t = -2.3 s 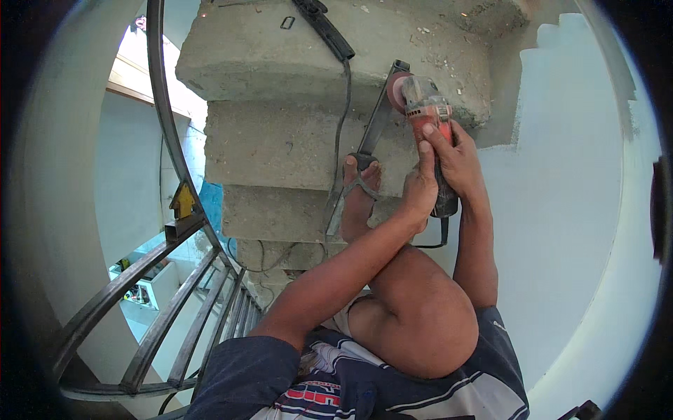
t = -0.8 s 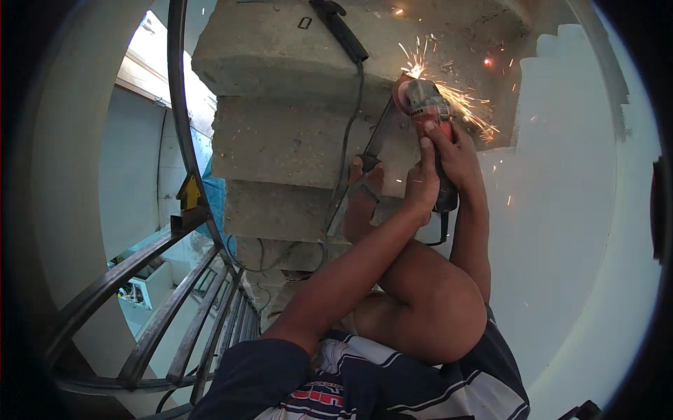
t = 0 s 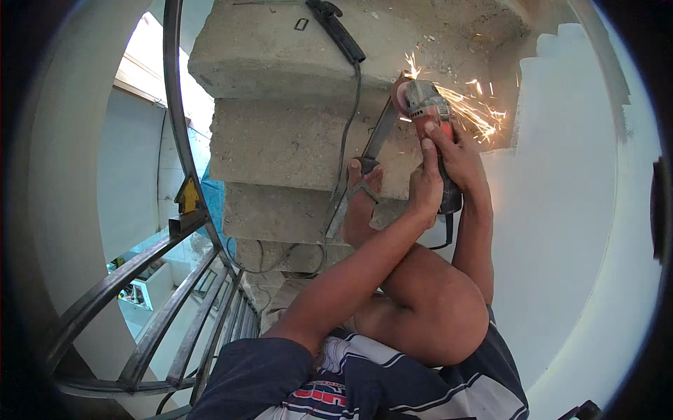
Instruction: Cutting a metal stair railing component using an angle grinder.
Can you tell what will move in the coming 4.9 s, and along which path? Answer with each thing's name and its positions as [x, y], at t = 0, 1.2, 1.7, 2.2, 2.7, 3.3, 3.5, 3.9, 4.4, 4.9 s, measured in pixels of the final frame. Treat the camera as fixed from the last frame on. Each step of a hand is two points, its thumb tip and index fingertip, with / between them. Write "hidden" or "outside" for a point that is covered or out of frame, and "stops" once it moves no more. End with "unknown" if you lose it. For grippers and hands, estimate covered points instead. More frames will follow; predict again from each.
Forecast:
red angle grinder: [432, 127] [435, 126] [435, 127] [435, 125] [434, 126] [435, 127] [435, 126] [463, 160] [508, 173] [492, 141]
rectangular steel tube: [371, 150] [371, 150] [371, 150] [371, 150] [371, 150] [371, 150] [371, 150] [371, 150] [364, 165] [367, 143]
left hand: [425, 140]/[439, 162] [425, 142]/[442, 161] [425, 141]/[443, 162] [425, 141]/[443, 163] [425, 141]/[441, 161] [427, 138]/[439, 164] [427, 140]/[444, 166] [448, 164]/[448, 192] [412, 186]/[399, 180] [389, 135]/[374, 136]
right hand: [431, 125]/[433, 130] [432, 125]/[433, 130] [431, 126]/[434, 130] [432, 125]/[434, 130] [431, 126]/[434, 130] [431, 124]/[434, 127] [432, 124]/[437, 132] [463, 153]/[460, 156] [507, 168]/[502, 164] [497, 133]/[488, 132]

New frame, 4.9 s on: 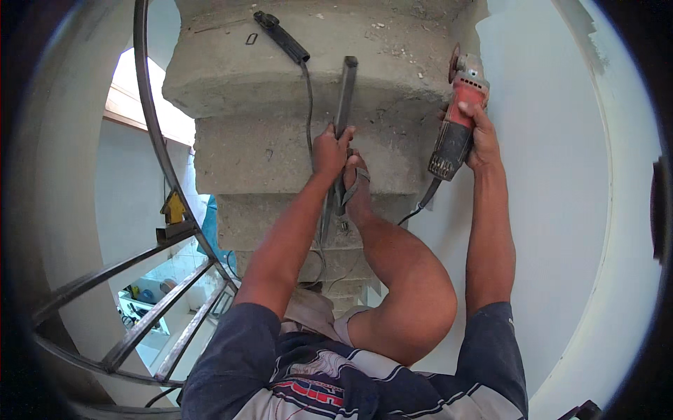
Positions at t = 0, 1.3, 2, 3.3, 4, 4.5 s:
red angle grinder: [461, 113] [432, 95] [431, 91] stops
left hand: [356, 129]/[345, 133] [355, 123]/[343, 115] [358, 123]/[347, 117] stops
right hand: [463, 104]/[456, 106] [430, 96]/[419, 88] [428, 93]/[415, 85] [429, 95]/[420, 92] [432, 93]/[421, 84] [431, 93]/[419, 87]

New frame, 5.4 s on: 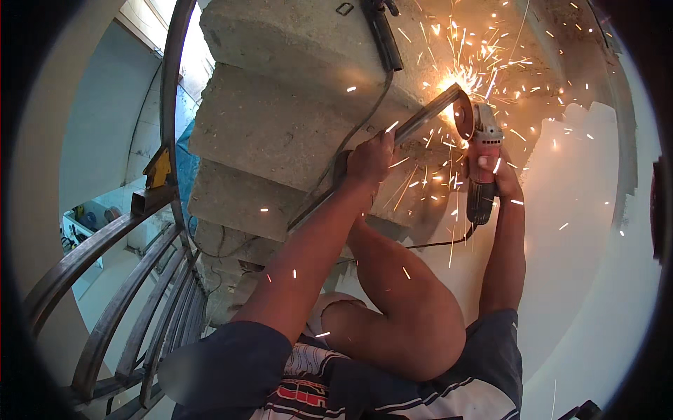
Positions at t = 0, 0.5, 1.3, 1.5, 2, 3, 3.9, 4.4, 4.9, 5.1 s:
red angle grinder: [483, 155] [479, 155] [499, 191] [492, 182] [468, 165] [465, 152] [473, 156] [467, 152] stops
rectangular steel tube: [376, 152] [373, 153] [372, 119] [321, 127] [307, 128] stops
left hand: [395, 146]/[387, 137] [394, 148]/[386, 137] [425, 115]/[384, 105] [364, 132]/[332, 115] [355, 128]/[323, 116] [357, 127]/[326, 116] [360, 131]/[326, 120] [360, 131]/[326, 120] [353, 127]/[324, 120] [357, 129]/[329, 122]
right hand: [481, 160]/[471, 145] [479, 160]/[469, 146] [507, 201]/[493, 167] [498, 191]/[483, 159] [469, 169]/[457, 147] [463, 155]/[446, 138] [473, 162]/[461, 141] [463, 155]/[454, 134] [486, 140]/[477, 139] [465, 153]/[449, 137]

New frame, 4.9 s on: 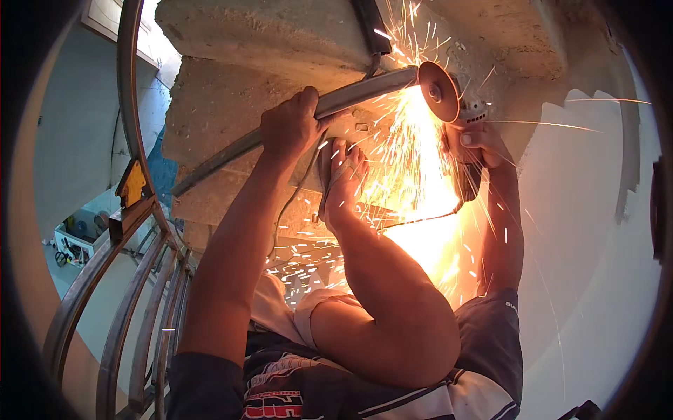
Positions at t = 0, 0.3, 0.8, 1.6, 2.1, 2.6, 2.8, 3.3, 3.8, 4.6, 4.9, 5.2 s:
left hand: [338, 114]/[305, 107] [343, 115]/[311, 109] [340, 115]/[309, 108] [342, 117]/[308, 108] [341, 117]/[308, 108] [342, 117]/[306, 107] [342, 117]/[306, 109] [341, 116]/[305, 107] [339, 116]/[307, 109] [346, 117]/[309, 107] [345, 118]/[309, 107] [327, 129]/[294, 112]
right hand: [483, 124]/[472, 121] [462, 140]/[443, 122] [460, 139]/[444, 117] [462, 135]/[444, 118] [462, 135]/[444, 114] [475, 139]/[460, 116] [466, 137]/[452, 113] [460, 133]/[446, 111] [462, 136]/[447, 108] [463, 136]/[446, 105] [463, 140]/[448, 112] [462, 152]/[449, 124]

